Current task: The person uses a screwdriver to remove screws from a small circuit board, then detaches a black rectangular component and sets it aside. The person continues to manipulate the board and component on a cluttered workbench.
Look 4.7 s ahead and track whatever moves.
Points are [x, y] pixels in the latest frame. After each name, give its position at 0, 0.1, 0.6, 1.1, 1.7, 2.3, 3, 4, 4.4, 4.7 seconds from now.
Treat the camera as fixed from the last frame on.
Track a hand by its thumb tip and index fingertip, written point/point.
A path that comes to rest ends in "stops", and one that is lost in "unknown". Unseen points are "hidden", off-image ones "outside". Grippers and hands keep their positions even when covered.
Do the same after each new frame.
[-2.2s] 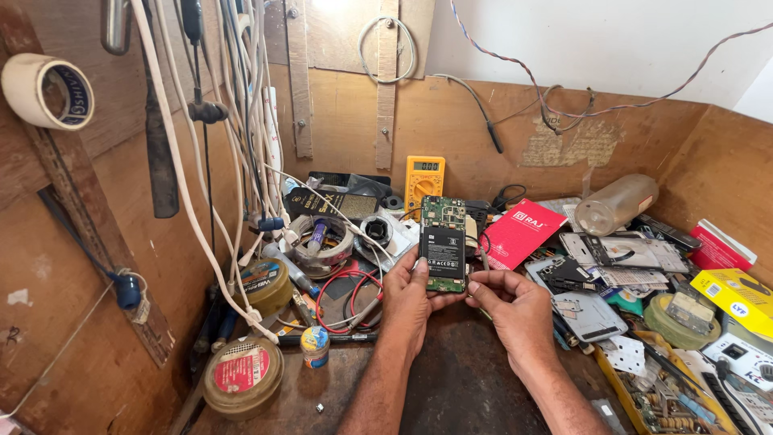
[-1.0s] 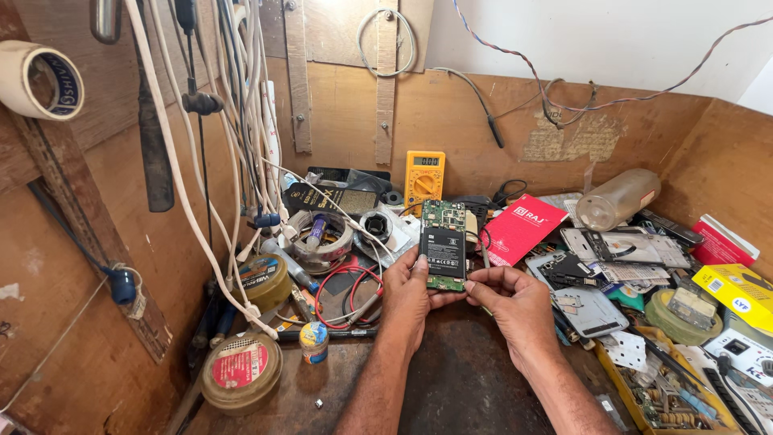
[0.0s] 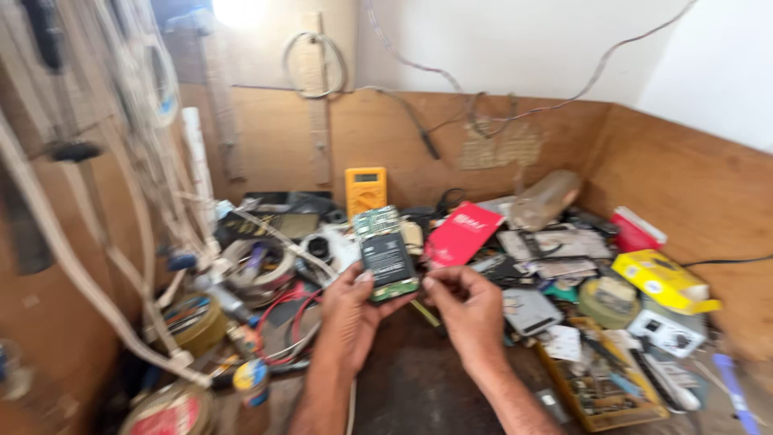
opened smartphone with black battery: [385, 254] [386, 254] [385, 274] [384, 269] [373, 271] [374, 271] [374, 272] [369, 270] [370, 276] [369, 278]
black tweezers: [596, 344] [596, 343] [593, 339] [542, 314] [464, 275] [462, 282] [463, 287] [467, 287] [463, 283] [457, 285]
small green circuit board: [395, 290] [396, 289] [390, 308] [397, 304] [395, 298] [396, 298] [396, 298] [401, 295] [410, 286] [410, 285]
left hand: [372, 273]/[382, 255] [370, 269]/[382, 255] [375, 270]/[393, 265] [388, 278]/[393, 264] [383, 280]/[379, 260] [385, 280]/[378, 261] [384, 280]/[377, 260] [385, 278]/[378, 265] [389, 276]/[380, 258] [387, 274]/[366, 249]
right hand: [428, 280]/[429, 276] [440, 279]/[439, 274] [594, 352]/[603, 338] [635, 303]/[639, 287] [446, 273]/[443, 270] [440, 283]/[438, 276] [435, 287]/[433, 281] [442, 281]/[441, 274] [438, 272]/[444, 269] [432, 273]/[439, 272]

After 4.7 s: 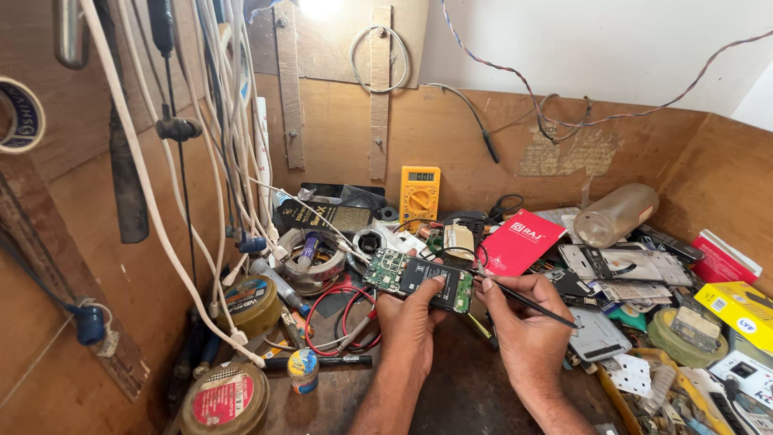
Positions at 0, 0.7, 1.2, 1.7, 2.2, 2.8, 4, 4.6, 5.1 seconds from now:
black tweezers: [527, 300] [511, 303] [503, 311] [496, 316] [502, 316] [520, 309] [506, 316] [522, 308] [525, 305]
right hand: [489, 283]/[496, 283] [477, 285]/[483, 284] [471, 290]/[480, 284] [468, 294]/[477, 285] [472, 293]/[482, 288] [483, 287]/[492, 286] [473, 292]/[485, 288] [483, 287]/[490, 285] [486, 283]/[493, 281]

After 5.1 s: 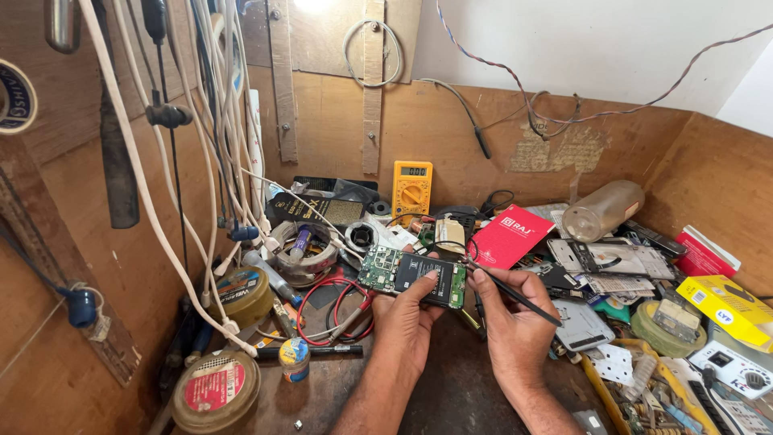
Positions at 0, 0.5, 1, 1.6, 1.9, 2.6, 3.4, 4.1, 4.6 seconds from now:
opened smartphone with black battery: [413, 277] [409, 275] [419, 286] [423, 299] [428, 294] [417, 287] [420, 287] [424, 287] [425, 278]
black tweezers: [517, 296] [536, 295] [571, 262] [687, 390] [675, 380] [636, 351] stops
small green circuit board: [458, 286] [452, 284] [441, 317] [436, 334] [437, 333] [422, 315] [426, 314] [428, 312] [436, 316]
left hand: [432, 278]/[411, 249] [414, 269]/[410, 253] [367, 260]/[431, 263] [389, 265]/[436, 269] [390, 260]/[444, 266] [384, 265]/[432, 263] [389, 262]/[436, 271] [393, 263]/[437, 274] [384, 255]/[438, 254]
right hand: [480, 276]/[486, 274] [503, 272]/[511, 269] [571, 239]/[553, 256] [618, 333]/[639, 347] [614, 336]/[646, 350] [437, 318]/[436, 306] [447, 334]/[441, 316] [449, 334]/[442, 313] [479, 301]/[483, 296]

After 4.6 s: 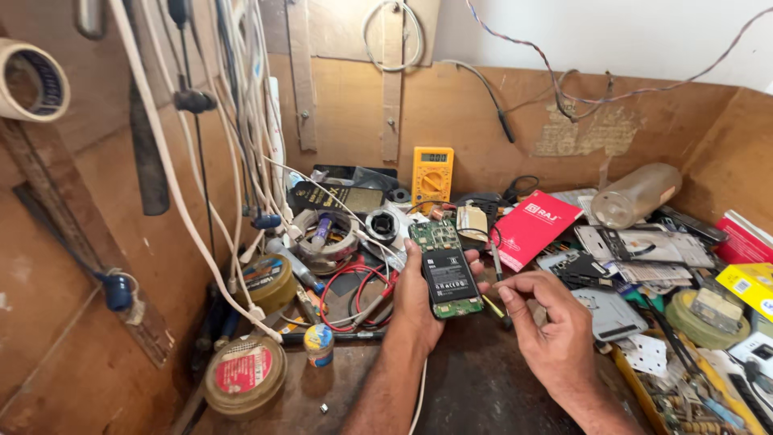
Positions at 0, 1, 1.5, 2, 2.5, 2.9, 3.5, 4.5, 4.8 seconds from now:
opened smartphone with black battery: [446, 268] [450, 268] [449, 265] [482, 263] [484, 302] [448, 267] [453, 286] [460, 292] [465, 292]
yellow-green precision screwdriver: [493, 307] [493, 307] [493, 307] [493, 307] [493, 307] [493, 307] [491, 309] [543, 288] [541, 288]
small green circuit board: [458, 307] [460, 311] [466, 306] [533, 269] [521, 267] [451, 226] [460, 240] [471, 246] [477, 248]
left hand: [404, 245]/[459, 243] [412, 241]/[468, 246] [425, 235]/[470, 238] [459, 253]/[463, 234] [487, 300]/[490, 276] [452, 261]/[448, 246] [458, 278]/[449, 240] [460, 279]/[451, 240] [494, 274]/[472, 248]
right hand: [504, 291]/[508, 287] [480, 299]/[490, 292] [488, 287]/[484, 276] [534, 247]/[528, 242] [529, 244]/[516, 253] [486, 310]/[499, 300] [500, 310]/[515, 313] [532, 290]/[536, 281] [531, 291]/[536, 282]

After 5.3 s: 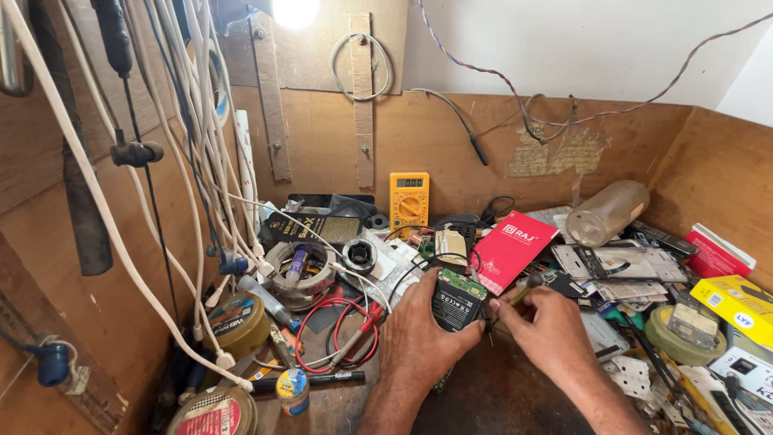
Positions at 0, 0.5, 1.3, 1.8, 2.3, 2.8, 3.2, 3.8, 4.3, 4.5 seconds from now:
yellow-green precision screwdriver: [512, 298] [551, 281] [543, 295] [541, 297] stops
right hand: [497, 303]/[511, 306] [515, 288]/[511, 281] [505, 295]/[503, 291] [505, 293]/[501, 291] [505, 294]/[501, 294] [500, 291]/[498, 289] [509, 292]/[502, 289] [498, 292]/[497, 290] [510, 289]/[502, 287] [510, 289]/[502, 287]

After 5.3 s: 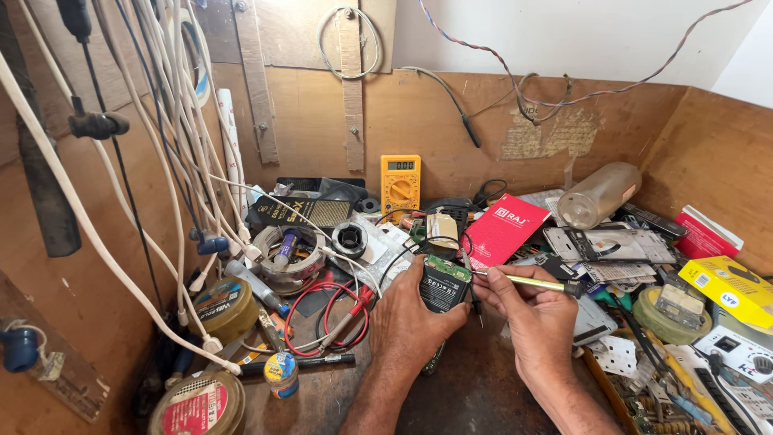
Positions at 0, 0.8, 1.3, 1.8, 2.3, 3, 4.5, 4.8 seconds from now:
yellow-green precision screwdriver: [531, 282] [520, 286] [528, 283] [526, 284] [523, 283] [528, 257] [485, 282] [485, 282]
small green circuit board: [448, 268] [450, 268] [449, 268] [448, 268] [449, 269] [452, 271] [493, 247] [510, 244]
right hand: [496, 272]/[491, 270] [484, 280]/[485, 275] [499, 275]/[495, 271] [500, 274]/[494, 271] [498, 274]/[490, 271] [503, 272]/[502, 269] [502, 261]/[502, 261] [522, 256]/[519, 258]

